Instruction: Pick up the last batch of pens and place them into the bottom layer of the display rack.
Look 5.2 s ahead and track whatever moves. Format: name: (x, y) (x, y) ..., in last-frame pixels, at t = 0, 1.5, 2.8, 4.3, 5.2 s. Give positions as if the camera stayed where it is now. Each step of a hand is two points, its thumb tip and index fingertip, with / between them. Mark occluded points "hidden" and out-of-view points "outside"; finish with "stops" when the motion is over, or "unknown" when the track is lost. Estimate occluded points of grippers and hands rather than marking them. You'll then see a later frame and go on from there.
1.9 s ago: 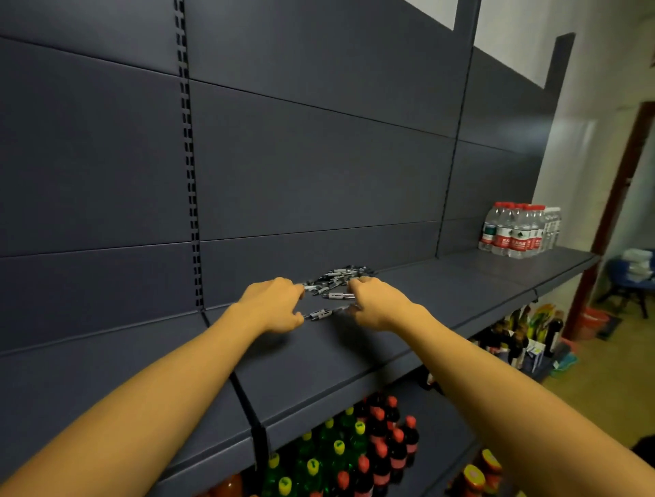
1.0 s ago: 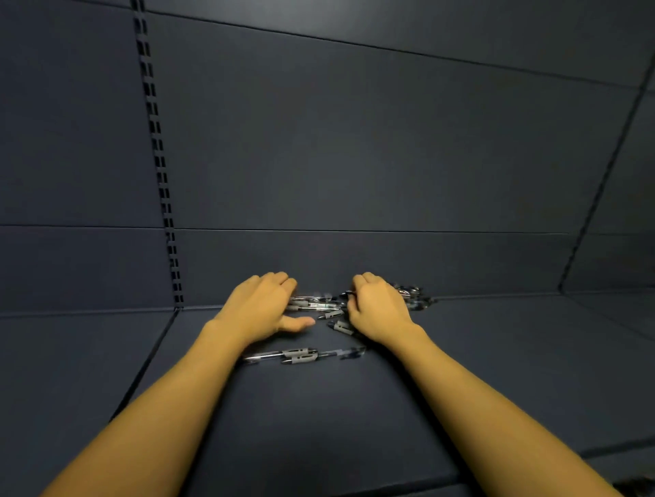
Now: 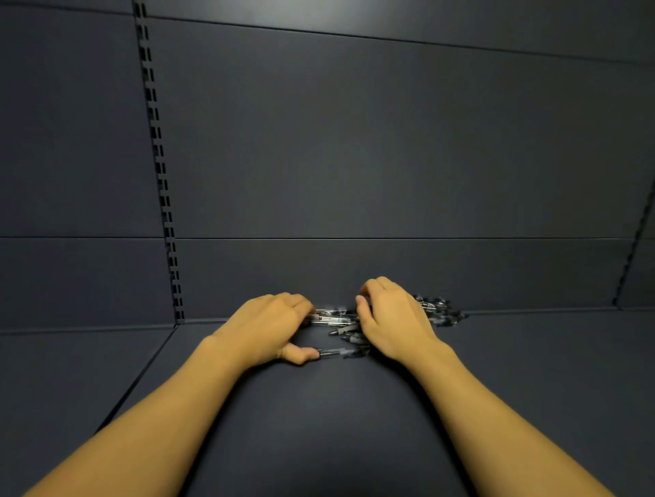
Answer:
first bunch of clear black pens: (319, 328) (316, 333) (140, 321) outside outside
clear black gel pen: hidden hidden (240, 325) outside outside
left hand: (322, 353)/(311, 313) (310, 346)/(302, 335) (158, 313)/(142, 304) outside outside
right hand: (360, 295)/(364, 296) (354, 295)/(359, 300) (295, 275)/(300, 282) outside outside

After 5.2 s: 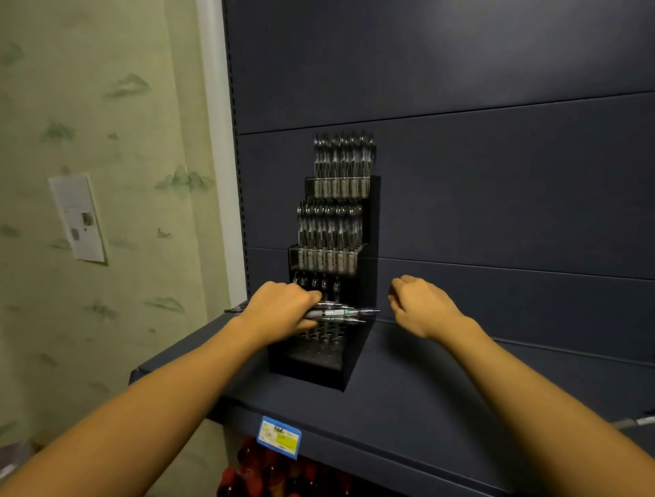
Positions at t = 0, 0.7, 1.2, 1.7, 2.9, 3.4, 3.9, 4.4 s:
first bunch of clear black pens: (312, 312) (294, 305) (294, 311) (279, 308) (272, 308) (270, 309) (278, 303) (285, 302)
clear black gel pen: hidden hidden (307, 312) (322, 297) (343, 293) (341, 305) hidden hidden
left hand: (317, 313)/(307, 304) (298, 308)/(292, 300) (298, 313)/(297, 301) (285, 312)/(280, 300) (274, 313)/(271, 304) (270, 316)/(265, 307) (279, 309)/(272, 304) (286, 309)/(279, 305)
right hand: (391, 294)/(396, 295) (366, 300)/(369, 306) (319, 312)/(325, 307) (352, 291)/(344, 289) (343, 263)/(354, 274) (337, 287)/(360, 306) (296, 311)/(312, 319) (310, 304)/(313, 312)

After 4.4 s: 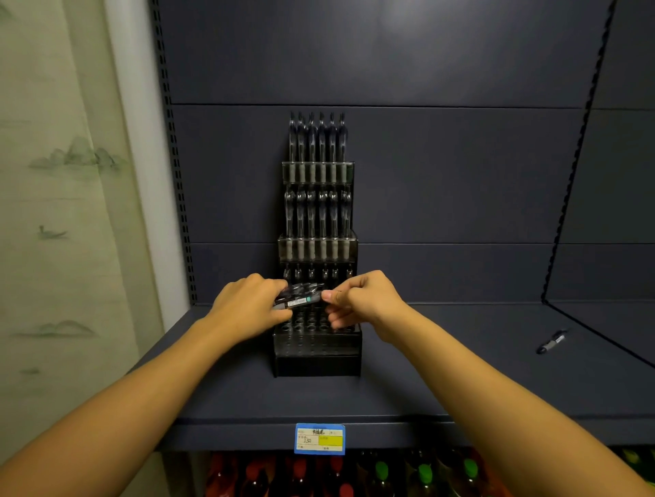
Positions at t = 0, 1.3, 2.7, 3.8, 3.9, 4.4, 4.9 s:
first bunch of clear black pens: (285, 298) (241, 308) stops
clear black gel pen: (305, 300) (285, 273) (274, 300) stops
clear black gel pen: hidden hidden (264, 305) (310, 278) (310, 277) (302, 280) (298, 298)
left hand: (287, 306)/(279, 302) (243, 317)/(231, 317) (244, 318)/(231, 320) (256, 311)/(234, 319) (255, 312)/(233, 320) (246, 313)/(224, 321) (251, 315)/(230, 322)
right hand: (323, 296)/(328, 304) (296, 247)/(311, 250) (287, 291)/(287, 301) (316, 251)/(319, 253) (311, 253)/(315, 253) (300, 257)/(305, 260) (291, 287)/(306, 295)

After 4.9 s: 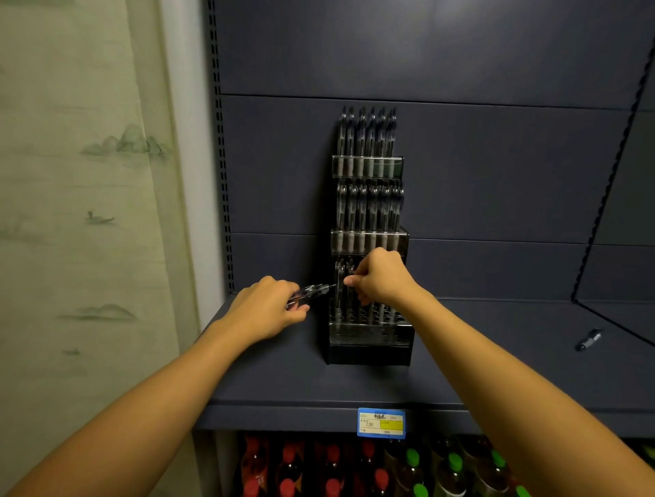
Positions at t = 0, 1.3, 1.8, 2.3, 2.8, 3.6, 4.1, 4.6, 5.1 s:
first bunch of clear black pens: (295, 297) (293, 296) (301, 301) (299, 303) (304, 303) (327, 306) (314, 311) (317, 310) (309, 308)
clear black gel pen: hidden (355, 279) (375, 268) (364, 280) (361, 292) stops
clear black gel pen: hidden hidden hidden hidden hidden (339, 303) (356, 287) (391, 269) (378, 282)
left hand: (306, 304)/(289, 310) (310, 306)/(290, 310) (317, 309)/(299, 314) (313, 311)/(293, 314) (319, 310)/(301, 315) (339, 313)/(326, 315) (329, 313)/(312, 321) (326, 315)/(310, 325) (318, 316)/(301, 325)
right hand: (344, 279)/(357, 287) (381, 262)/(377, 261) (380, 242)/(383, 243) (365, 254)/(369, 256) (359, 287)/(370, 288) (345, 298)/(347, 300) (380, 273)/(379, 272) (393, 246)/(397, 239) (380, 256)/(384, 254)

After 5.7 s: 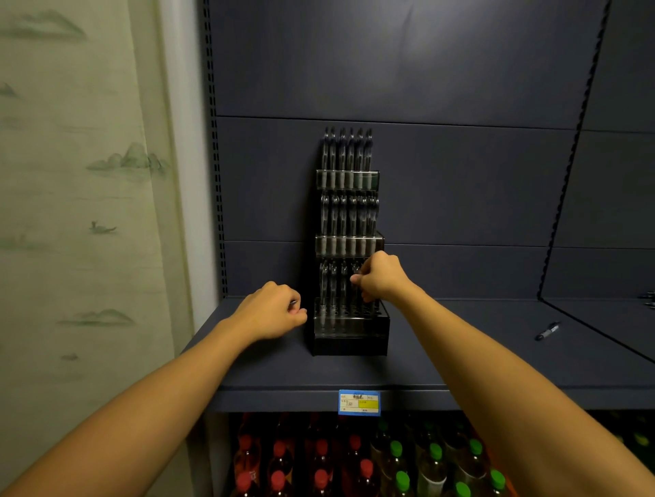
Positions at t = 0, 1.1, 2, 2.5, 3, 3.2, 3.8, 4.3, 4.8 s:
clear black gel pen: hidden (277, 293) (381, 273) (369, 275) (363, 290) (364, 290) (364, 290) (364, 290) hidden
left hand: (303, 311)/(287, 319) (249, 266)/(244, 276) (283, 301)/(272, 309) (289, 303)/(276, 310) (290, 309)/(278, 315) (291, 309)/(287, 314) (394, 324)/(395, 326) (493, 344)/(495, 347) (553, 342)/(549, 343)
right hand: (354, 278)/(363, 283) (301, 301)/(302, 303) (386, 249)/(401, 253) (366, 249)/(384, 250) (355, 281)/(377, 279) (372, 288)/(388, 288) (459, 327)/(461, 323) (619, 367)/(617, 357) outside

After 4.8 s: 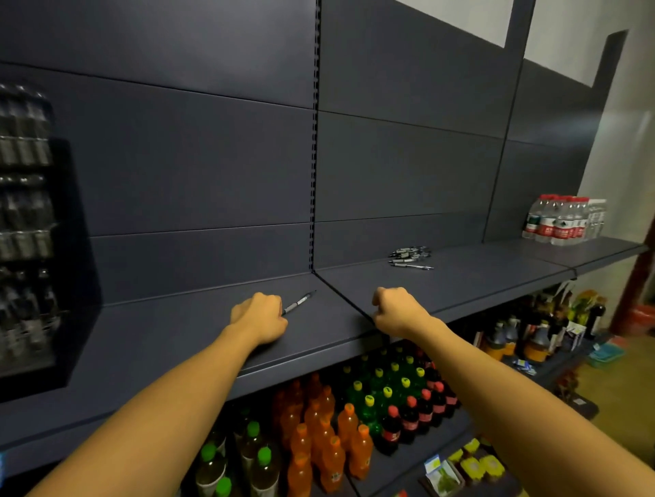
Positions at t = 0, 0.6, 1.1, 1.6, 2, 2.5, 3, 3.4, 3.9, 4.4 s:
clear black gel pen: (298, 303) (314, 291) (318, 263) (372, 261) hidden hidden hidden hidden hidden hidden
left hand: (278, 317)/(277, 318) (304, 296)/(304, 293) (334, 261)/(331, 260) (383, 266)/(381, 262) (411, 266)/(414, 253) (414, 262)/(411, 249) (423, 258)/(409, 251) stops
right hand: (381, 313)/(379, 304) (390, 293)/(385, 284) (409, 271)/(406, 266) (449, 264)/(445, 258) (468, 256)/(463, 251) (459, 249)/(456, 246) stops

